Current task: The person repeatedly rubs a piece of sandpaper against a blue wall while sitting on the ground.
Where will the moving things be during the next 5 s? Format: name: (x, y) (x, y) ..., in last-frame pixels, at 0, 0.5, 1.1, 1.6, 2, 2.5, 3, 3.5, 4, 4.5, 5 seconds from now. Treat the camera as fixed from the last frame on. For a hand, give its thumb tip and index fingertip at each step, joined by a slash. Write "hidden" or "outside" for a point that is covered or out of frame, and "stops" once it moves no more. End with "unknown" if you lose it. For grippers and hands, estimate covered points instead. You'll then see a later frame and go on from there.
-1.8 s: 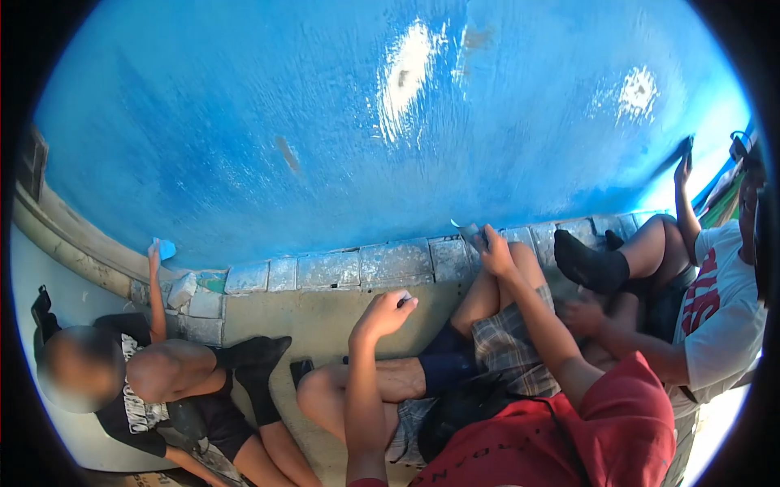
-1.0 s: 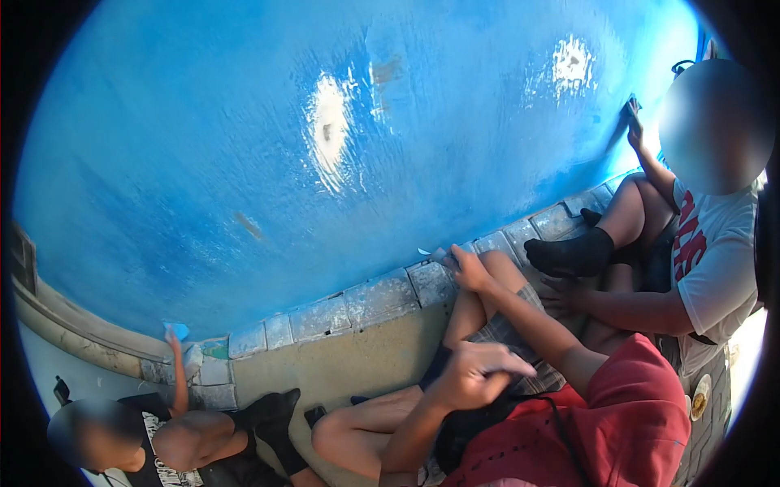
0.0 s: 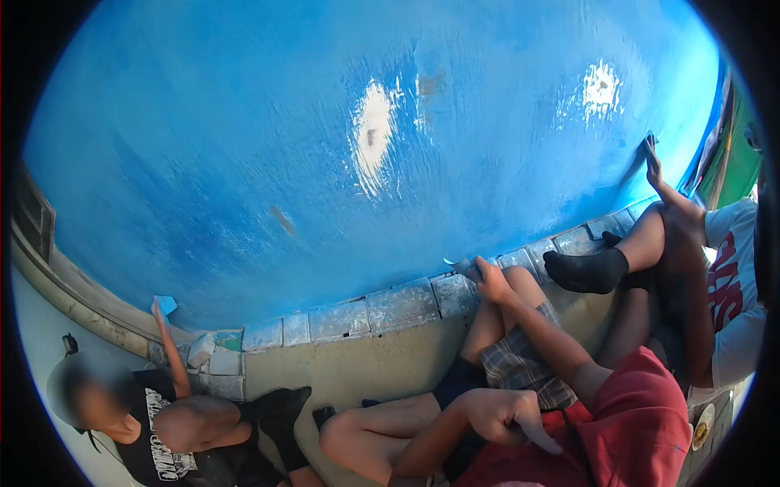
blue-stained sandpaper sheet: (463, 268) (474, 233) (384, 71) (389, 188) (464, 120) (351, 142) (407, 208) (384, 96) (413, 106) (435, 159) (362, 134)
left hand: (512, 450)/(529, 463) (447, 361)/(449, 340) (430, 358)/(415, 344) (428, 359)/(416, 345) (428, 356)/(416, 342) (423, 354)/(408, 340) stops
right hand: (471, 269)/(473, 264) (488, 240)/(491, 238) (384, 129)/(371, 119) (422, 158)/(406, 142) (441, 162)/(429, 141) (387, 123)/(365, 109) (432, 195)/(423, 190) (407, 127)/(400, 120) (405, 151)/(406, 151) (453, 166)/(452, 144) (401, 117)/(395, 104)

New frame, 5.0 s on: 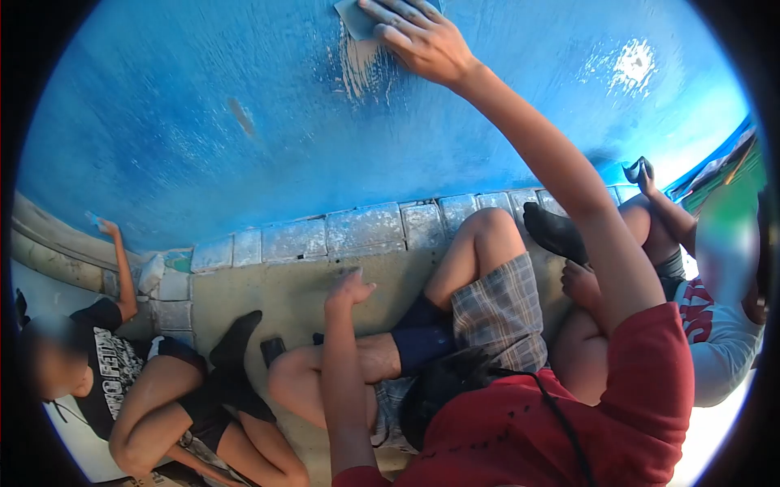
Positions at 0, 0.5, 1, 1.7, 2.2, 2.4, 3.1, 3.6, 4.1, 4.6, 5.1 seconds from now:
blue-stained sandpaper sheet: (363, 16) (375, 37) (468, 56) (428, 206) (441, 198) (576, 78) outside (426, 235) (419, 248) (421, 244) (315, 10)
left hand: (374, 286)/(357, 267) (378, 286)/(362, 268) (379, 282)/(366, 261) (377, 268)/(359, 255) (378, 266)/(359, 262) (377, 265)/(356, 267) (379, 263)/(357, 263) (392, 281)/(359, 269) (390, 246)/(388, 241) (421, 244)/(422, 240) (360, 38)/(341, 26)
right hand: (417, 6)/outside (403, 61)/(395, 55) (433, 94)/(429, 84) (433, 197)/(433, 199) (452, 188)/(452, 189) (569, 90)/(568, 90) (419, 23)/(416, 4) (434, 225)/(432, 222) (433, 233)/(423, 230) stops

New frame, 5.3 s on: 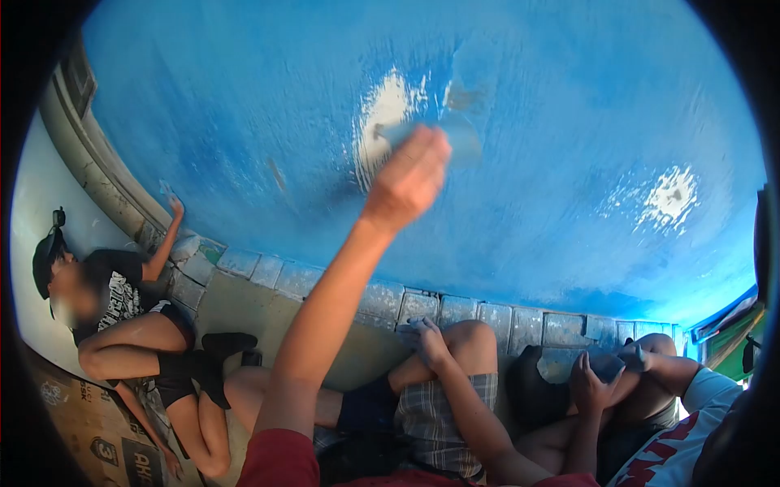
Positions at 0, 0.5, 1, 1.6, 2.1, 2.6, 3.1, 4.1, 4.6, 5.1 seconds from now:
blue-stained sandpaper sheet: (439, 140) (481, 119) (354, 146) (369, 103) (325, 132) (360, 81) (374, 172) (327, 260) (361, 319) (426, 42)
left hand: (421, 150)/(421, 136) (462, 126)/(459, 112) (383, 177)/(382, 163) (394, 135)/(389, 123) (369, 149)/(357, 136) (407, 108)/(403, 91) (366, 183)/(358, 169) (319, 261)/(325, 263) (340, 316)/(353, 315) (369, 350)/(356, 322)
right hand: (415, 321)/(409, 321) (408, 323)/(404, 322) (355, 365)/(361, 329) (357, 365)/(361, 329) (357, 365)/(363, 332) (353, 367)/(359, 328) (354, 368)/(360, 325) (350, 348)/(363, 323) (373, 314)/(366, 316) (422, 92)/(415, 79)

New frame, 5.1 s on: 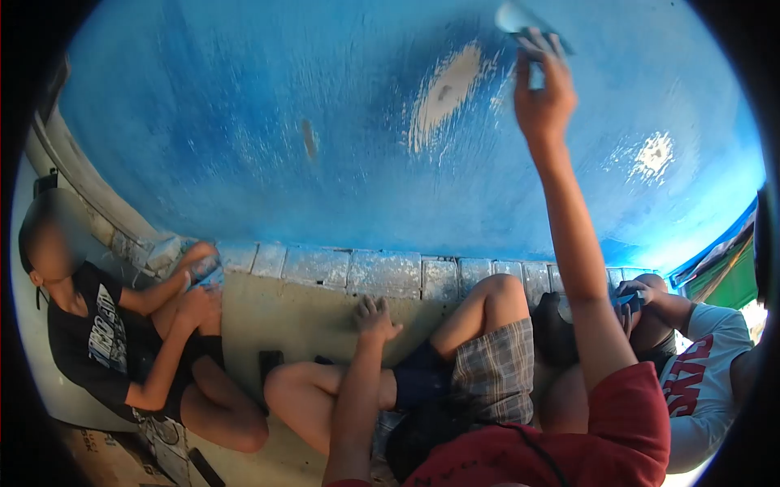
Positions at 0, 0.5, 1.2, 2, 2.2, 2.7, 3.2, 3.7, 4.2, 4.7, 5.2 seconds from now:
blue-stained sandpaper sheet: (528, 28) (549, 49) (459, 214) (460, 300) (467, 288) (550, 15) (525, 76) (480, 56) (444, 124) (411, 135) (440, 160)
left hand: (402, 322)/(382, 296) (410, 333)/(383, 296) (387, 317)/(374, 290) (279, 318)/(324, 271) (355, 269)/(363, 275) (396, 319)/(364, 286) (392, 323)/(373, 288) (393, 322)/(370, 288) (393, 330)/(336, 302) unknown
right hand: (516, 63)/(516, 52) (509, 87)/(503, 73) (471, 223)/(463, 217) (479, 293)/(468, 288) (483, 277)/(474, 272) (540, 46)/(537, 30) (477, 113)/(473, 96) (495, 91)/(495, 78) (471, 138)/(463, 122) (451, 127)/(448, 122) (483, 149)/(477, 130)

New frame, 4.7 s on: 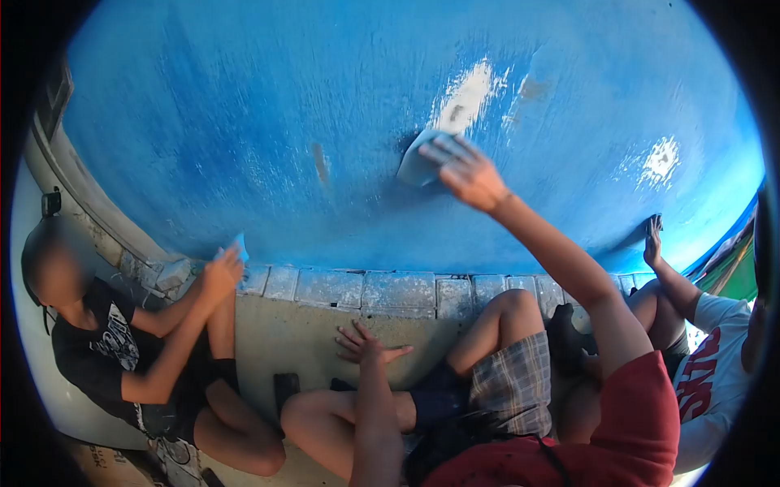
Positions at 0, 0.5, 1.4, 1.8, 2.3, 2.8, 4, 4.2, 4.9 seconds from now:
blue-stained sandpaper sheet: (424, 157) (453, 180) (498, 148) (437, 148) (426, 135) (473, 96) (533, 277) (553, 297) (509, 300)
right hand: (463, 147)/(460, 142) (495, 168)/(489, 149) (478, 175)/(479, 174) (473, 149)/(471, 145) (460, 141)/(458, 135) (468, 141)/(463, 140) (555, 280)/(542, 269) (575, 301)/(560, 290) (531, 296)/(514, 289)

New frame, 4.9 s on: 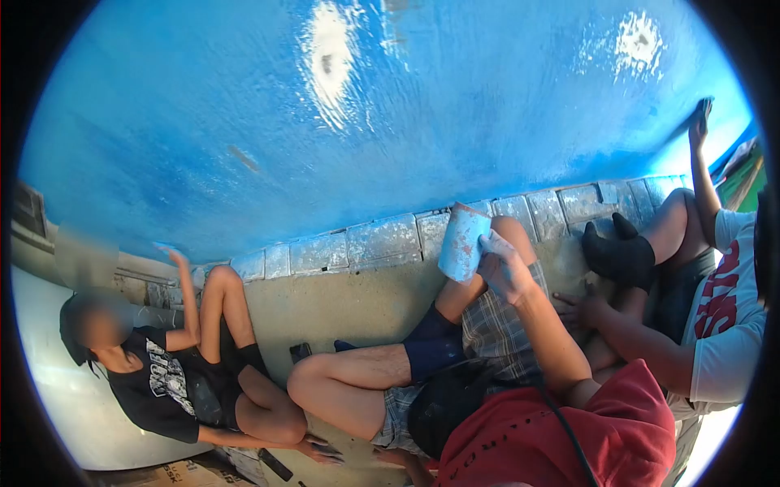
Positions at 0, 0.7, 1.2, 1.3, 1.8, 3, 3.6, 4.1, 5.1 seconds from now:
blue-stained sandpaper sheet: (463, 242) (307, 44) (301, 108) (334, 36) (358, 72) (414, 188) (455, 205) stops
left hand: (381, 437)/(377, 440) (385, 434)/(375, 439) (382, 425)/(371, 430) (382, 423)/(370, 428) (378, 418)/(364, 423) (376, 414)/(358, 419) (380, 422)/(361, 427) (325, 375)/(305, 373) (314, 353)/(289, 343)
right hand: (488, 234)/(470, 227) (351, 29)/(337, 19) (342, 78)/(324, 72) (350, 72)/(335, 65) (387, 85)/(376, 71) (430, 196)/(426, 188) (468, 202)/(461, 202) stops

